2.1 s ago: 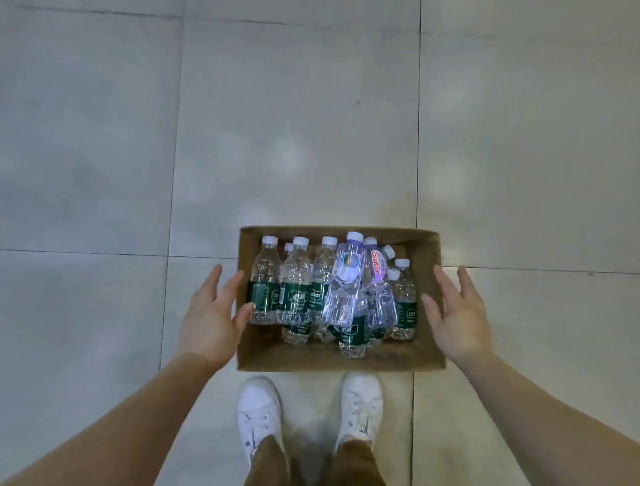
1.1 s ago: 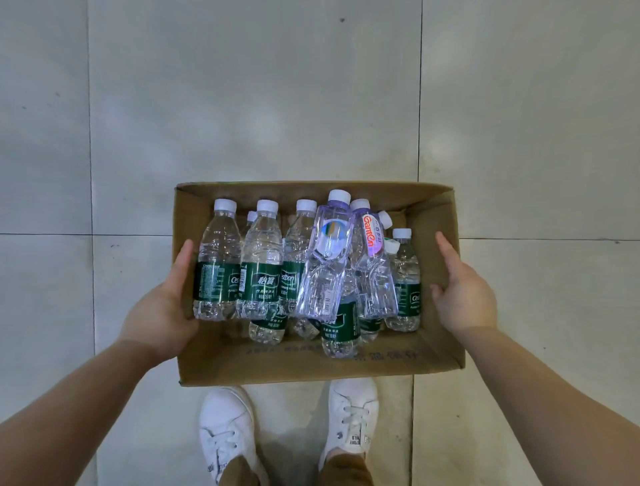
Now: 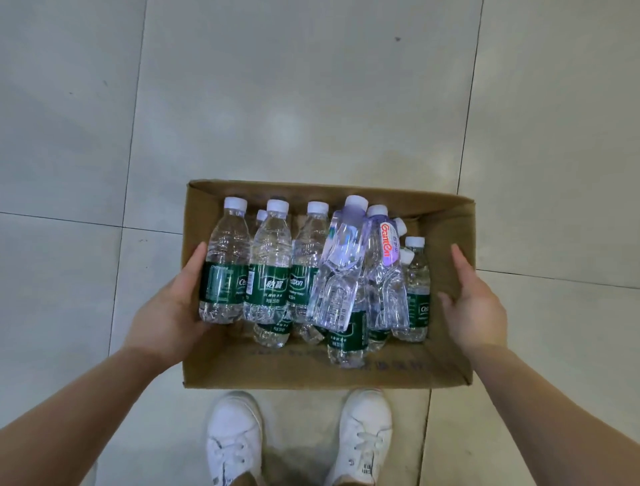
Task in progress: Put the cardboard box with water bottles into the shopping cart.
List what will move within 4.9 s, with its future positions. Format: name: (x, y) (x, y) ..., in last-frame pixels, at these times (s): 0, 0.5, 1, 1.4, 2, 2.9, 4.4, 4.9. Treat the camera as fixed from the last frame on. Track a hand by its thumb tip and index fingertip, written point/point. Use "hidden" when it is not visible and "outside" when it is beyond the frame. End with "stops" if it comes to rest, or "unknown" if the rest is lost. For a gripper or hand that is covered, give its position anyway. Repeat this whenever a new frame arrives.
purple Ganten water bottle: (340, 264) (329, 253) hidden hidden hidden hidden hidden hidden
purple Ganten water bottle: (384, 269) (399, 260) hidden hidden hidden hidden hidden hidden
green-label C'estbon water bottle: (226, 263) (179, 263) hidden hidden hidden hidden hidden hidden
green-label C'estbon water bottle: (308, 263) (293, 258) hidden hidden hidden hidden hidden hidden
left hand: (221, 317)/(200, 240) (170, 325)/(139, 223) unknown
right hand: (440, 292)/(456, 242) (513, 286)/(497, 219) unknown

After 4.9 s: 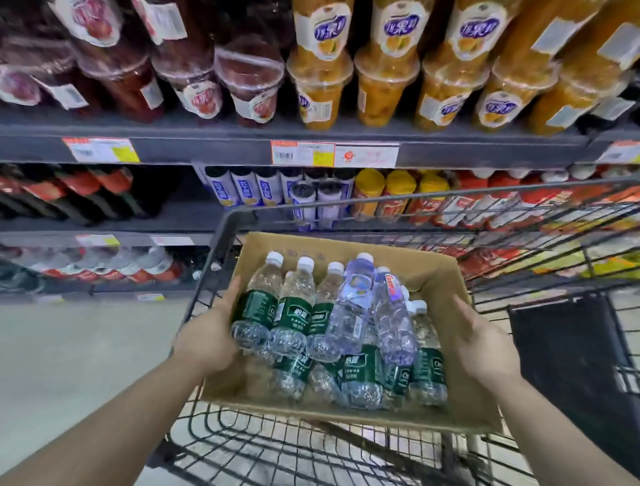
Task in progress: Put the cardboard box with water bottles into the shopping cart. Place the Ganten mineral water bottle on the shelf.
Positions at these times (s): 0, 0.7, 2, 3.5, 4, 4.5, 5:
cardboard box of water bottles: (350, 333) (338, 335) (334, 335) hidden hidden hidden hidden
purple Ganten water bottle: (352, 304) (351, 316) (333, 321) hidden hidden hidden hidden
purple Ganten water bottle: (393, 317) (381, 326) (373, 330) hidden hidden hidden hidden
left hand: (232, 331)/(237, 270) (250, 349)/(243, 288) (351, 343)/(337, 318) unknown
right hand: (459, 339)/(453, 294) (423, 348)/(437, 317) (368, 354)/(370, 326) unknown

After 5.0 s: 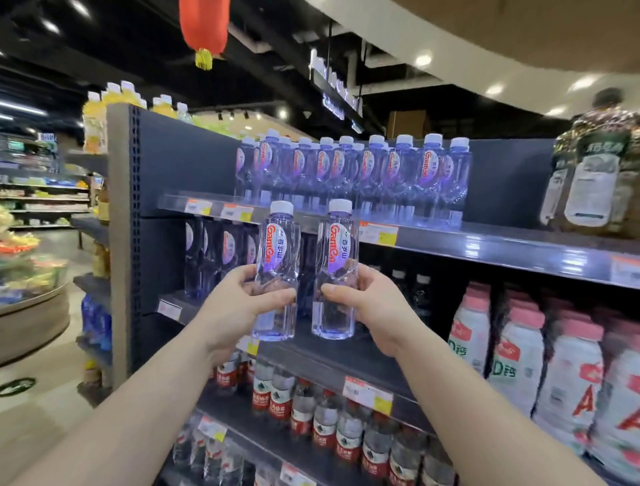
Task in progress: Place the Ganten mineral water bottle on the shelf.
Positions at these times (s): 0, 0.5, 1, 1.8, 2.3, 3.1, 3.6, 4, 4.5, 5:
purple Ganten water bottle: (276, 272) (242, 216) (221, 202) (223, 206) (227, 211) (277, 153) (304, 172) (302, 172) (304, 174) (290, 170)
purple Ganten water bottle: (336, 270) (316, 160) (299, 168) (294, 173) stops
left hand: (299, 295)/(263, 263) (256, 237)/(248, 221) (234, 219)/(228, 206) (232, 220)/(236, 211) (239, 225)/(238, 215) (261, 194)/(260, 177) (267, 218)/(261, 197) (266, 228)/(265, 209) (260, 227)/(260, 211) (303, 240)/(302, 211)
right hand: (320, 293)/(323, 275) (292, 171)/(311, 167) (283, 176)/(309, 163) (273, 187)/(307, 171) (272, 181)/(305, 166) (278, 160)/(291, 148) (304, 174)/(329, 158) (298, 187)/(331, 159) (301, 189)/(332, 164) (329, 244)/(351, 215)

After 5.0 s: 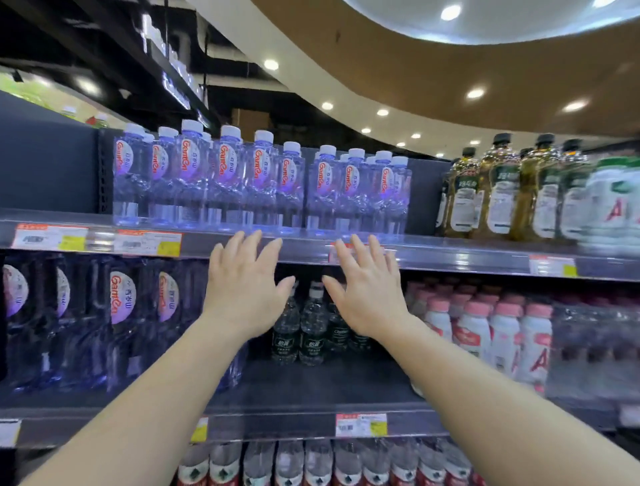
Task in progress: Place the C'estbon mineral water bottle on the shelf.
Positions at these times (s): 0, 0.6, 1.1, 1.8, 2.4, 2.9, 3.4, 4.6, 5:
left hand: (292, 273)/(276, 235) outside outside outside outside outside outside outside outside
right hand: (325, 273)/(338, 236) outside outside outside outside outside outside outside outside

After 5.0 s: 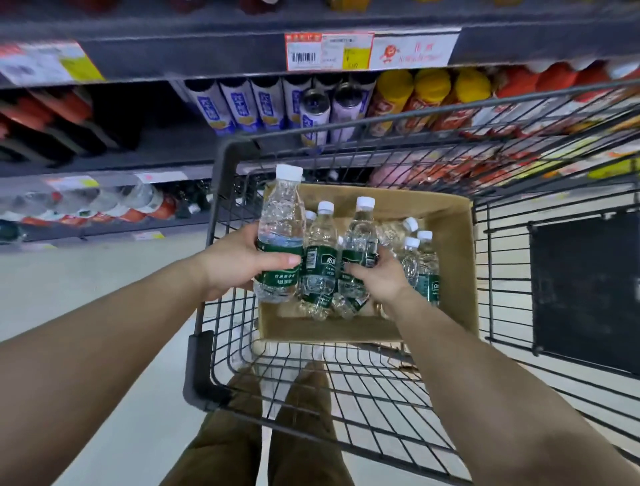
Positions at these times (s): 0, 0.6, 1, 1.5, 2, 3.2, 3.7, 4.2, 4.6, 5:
green-label C'estbon water bottle: (280, 234) outside hidden hidden hidden hidden hidden hidden hidden hidden
green-label C'estbon water bottle: (358, 251) outside hidden hidden hidden hidden hidden hidden hidden hidden
left hand: (304, 259)/(281, 225) outside unknown
right hand: (344, 267)/(378, 242) outside/(34, 126) unknown

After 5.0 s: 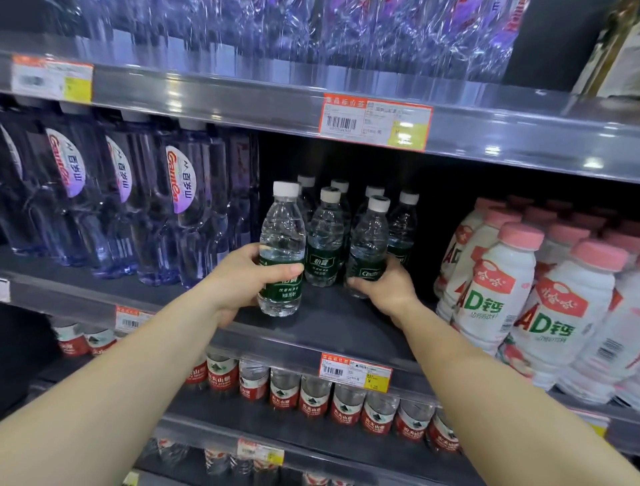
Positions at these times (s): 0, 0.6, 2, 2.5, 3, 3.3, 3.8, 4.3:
green-label C'estbon water bottle: (282, 250) (284, 249) (328, 253) (398, 260) (405, 255) (400, 258) (399, 256) (402, 252)
left hand: (302, 270)/(291, 254) (304, 269)/(294, 252) (354, 273)/(335, 256) (316, 287)/(319, 264) (309, 287)/(312, 272) (311, 286)/(316, 273) (324, 287)/(328, 274) (313, 288)/(317, 274)
right hand: (348, 282)/(373, 261) (334, 275)/(373, 257) (306, 306)/(338, 258) (377, 286)/(405, 267) (371, 276)/(412, 267) (378, 295)/(407, 270) (374, 297)/(402, 274) (377, 288)/(408, 266)

